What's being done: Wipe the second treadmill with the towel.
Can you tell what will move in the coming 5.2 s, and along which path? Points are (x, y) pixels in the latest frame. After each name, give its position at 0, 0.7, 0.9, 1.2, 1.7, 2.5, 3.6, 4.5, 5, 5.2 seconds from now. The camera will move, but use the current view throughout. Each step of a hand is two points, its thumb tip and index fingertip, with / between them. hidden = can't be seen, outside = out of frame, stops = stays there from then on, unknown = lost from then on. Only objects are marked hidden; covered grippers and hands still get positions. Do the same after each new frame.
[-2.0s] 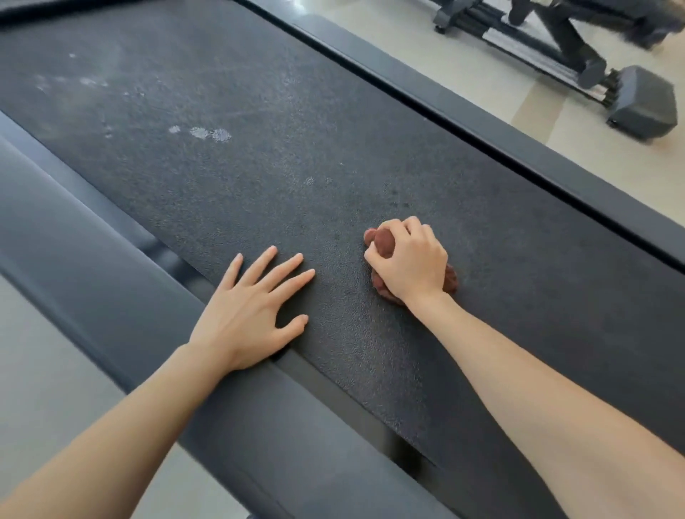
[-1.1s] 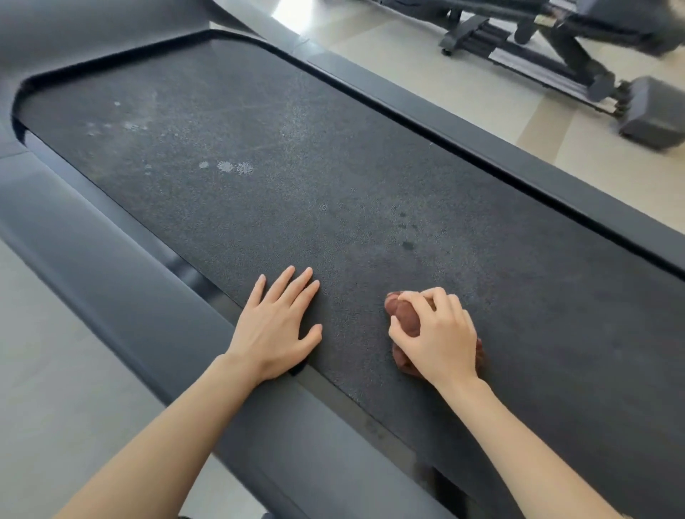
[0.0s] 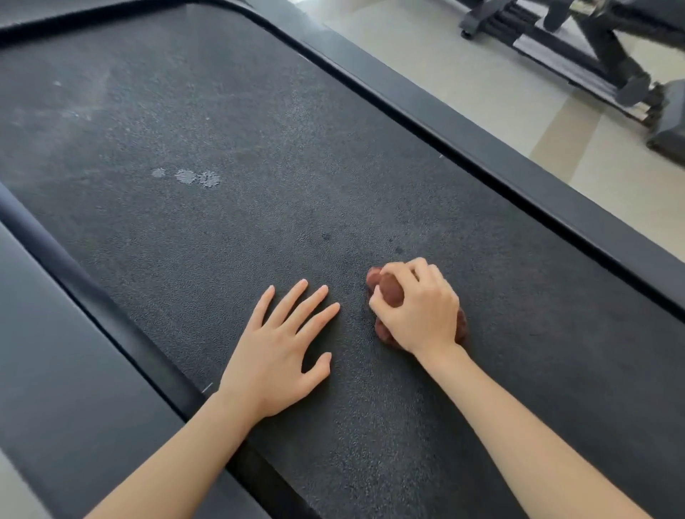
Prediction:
brown towel: (412, 308) (377, 293) (331, 424) (320, 396) (331, 195) (241, 384) (240, 229) (180, 195) (216, 156) (169, 215)
left hand: (329, 353)/(335, 306) (302, 357)/(314, 306) (193, 352)/(211, 288) (191, 354)/(204, 296) (183, 351)/(200, 288) (146, 305)/(144, 255) (123, 295)/(137, 251) (87, 248)/(107, 210) (84, 249)/(106, 212) (70, 247)/(99, 207)
right hand: (378, 290)/(385, 278) (340, 277)/(351, 262) (286, 417)/(294, 388) (277, 387)/(281, 360) (297, 173)/(314, 163) (196, 379)/(199, 355) (200, 220)/(213, 204) (143, 195)/(148, 180) (180, 140)/(194, 129) (135, 211)/(142, 193)

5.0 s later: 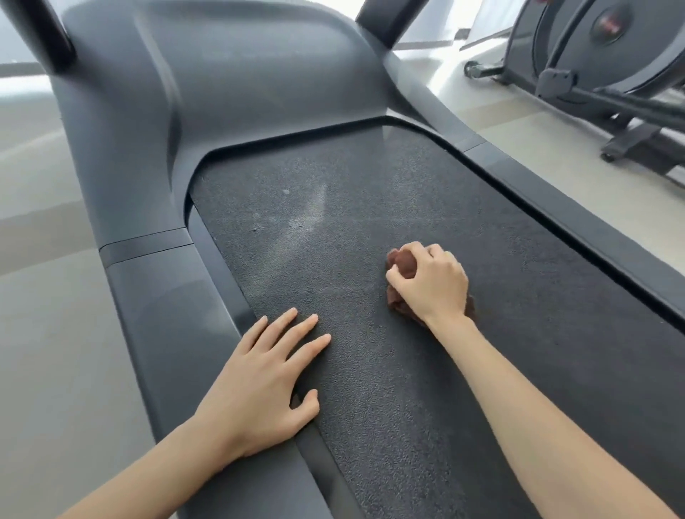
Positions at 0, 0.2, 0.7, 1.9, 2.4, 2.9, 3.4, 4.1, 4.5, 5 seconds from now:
brown towel: (423, 287) (396, 362) (418, 285) (299, 304) (438, 265) (319, 271) (311, 185) (257, 265) (252, 206) (305, 277)
left hand: (315, 391)/(327, 339) (305, 386)/(325, 336) (228, 301)/(253, 262) (229, 292)/(249, 254) (281, 318)/(305, 275) (256, 304)/(277, 281) (198, 228)/(216, 199) (193, 215)/(208, 194) (193, 215)/(203, 190) (249, 236)/(250, 195)
right hand: (392, 265)/(404, 254) (363, 350)/(365, 327) (392, 258)/(409, 247) (275, 287)/(286, 271) (419, 238)/(431, 232) (289, 262)/(293, 246) (283, 171)/(294, 164) (226, 257)/(227, 244) (218, 195)/(226, 183) (277, 265)/(282, 252)

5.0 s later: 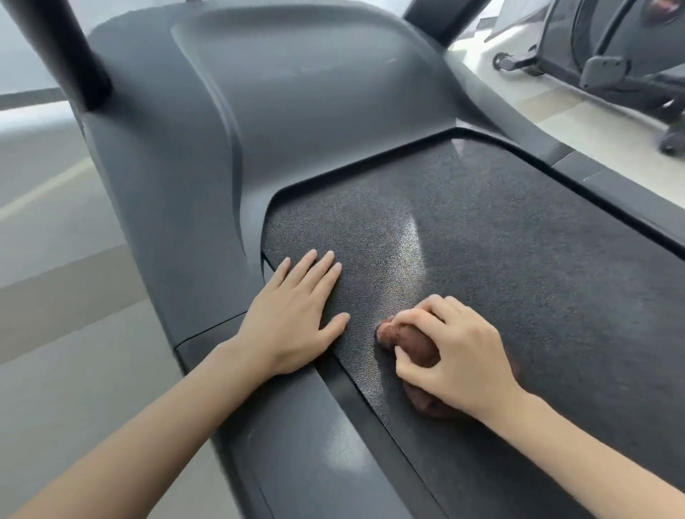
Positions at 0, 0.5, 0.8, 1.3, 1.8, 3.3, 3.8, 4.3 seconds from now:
brown towel: (439, 366) (431, 265) outside (566, 352) outside hidden hidden hidden
left hand: (352, 307)/(341, 251) (358, 312)/(344, 259) (402, 377)/(412, 334) (479, 467)/(483, 400) (478, 474)/(481, 402) unknown
right hand: (398, 349)/(396, 327) (394, 246)/(404, 232) outside (527, 311)/(539, 302) outside unknown

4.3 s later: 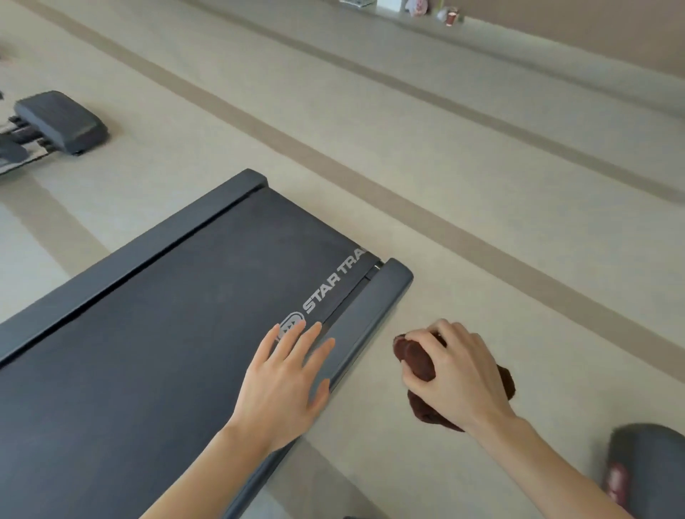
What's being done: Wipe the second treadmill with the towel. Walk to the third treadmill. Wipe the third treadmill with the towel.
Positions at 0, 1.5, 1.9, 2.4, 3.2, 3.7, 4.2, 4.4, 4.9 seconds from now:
brown towel: (449, 381) hidden hidden outside outside outside outside outside outside
left hand: (322, 381)/(322, 351) outside outside outside outside outside outside outside outside
right hand: (408, 373)/(413, 349) outside unknown

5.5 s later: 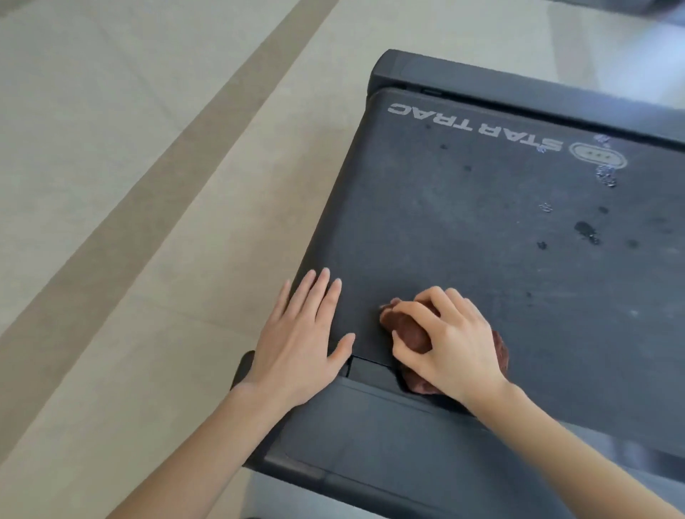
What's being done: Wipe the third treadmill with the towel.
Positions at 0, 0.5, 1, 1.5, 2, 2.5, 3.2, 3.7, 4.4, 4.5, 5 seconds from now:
brown towel: (440, 346) (518, 274) (550, 388) (579, 273) (604, 418) (629, 337) (667, 398) outside outside outside outside
left hand: (351, 329)/(337, 274) (447, 292)/(440, 250) (446, 293)/(441, 246) (499, 314)/(495, 271) (533, 334)/(527, 283) (553, 337)/(543, 293) (599, 352)/(603, 309) (599, 352)/(595, 313) (669, 376)/(657, 329) (684, 379)/outside outside
right hand: (400, 328)/(402, 311) (487, 241)/(496, 237) (511, 349)/(514, 335) (552, 234)/(567, 231) (572, 379)/(577, 365) (595, 295)/(606, 292) (628, 350)/(637, 337) (659, 298)/(665, 287) outside outside outside

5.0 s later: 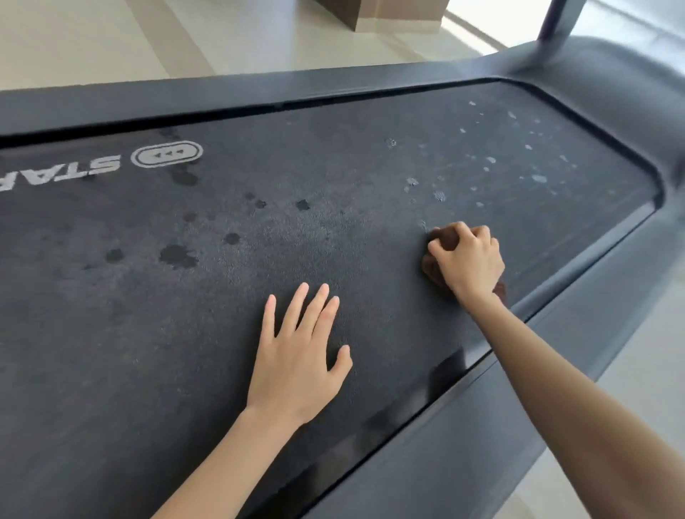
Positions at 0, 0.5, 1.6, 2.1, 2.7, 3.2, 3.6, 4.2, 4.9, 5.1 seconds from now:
brown towel: (458, 266) (431, 328) (456, 234) (234, 302) (234, 309) (412, 259) (474, 226) (502, 202) (517, 211) (541, 195)
left hand: (344, 345)/(330, 302) (340, 355)/(325, 309) (355, 319)/(344, 279) (122, 418)/(94, 370) (184, 384)/(162, 337) (333, 311)/(315, 268) (403, 262)/(386, 225) (452, 249)/(422, 225) (457, 253)/(422, 231) (473, 241)/(442, 220)
right hand: (434, 238)/(447, 234) (405, 308)/(404, 289) (432, 212)/(446, 207) (182, 296)/(193, 271) (186, 303)/(193, 277) (387, 238)/(392, 227) (450, 207)/(457, 199) (481, 188)/(484, 183) (494, 200)/(492, 191) (523, 180)/(528, 177)

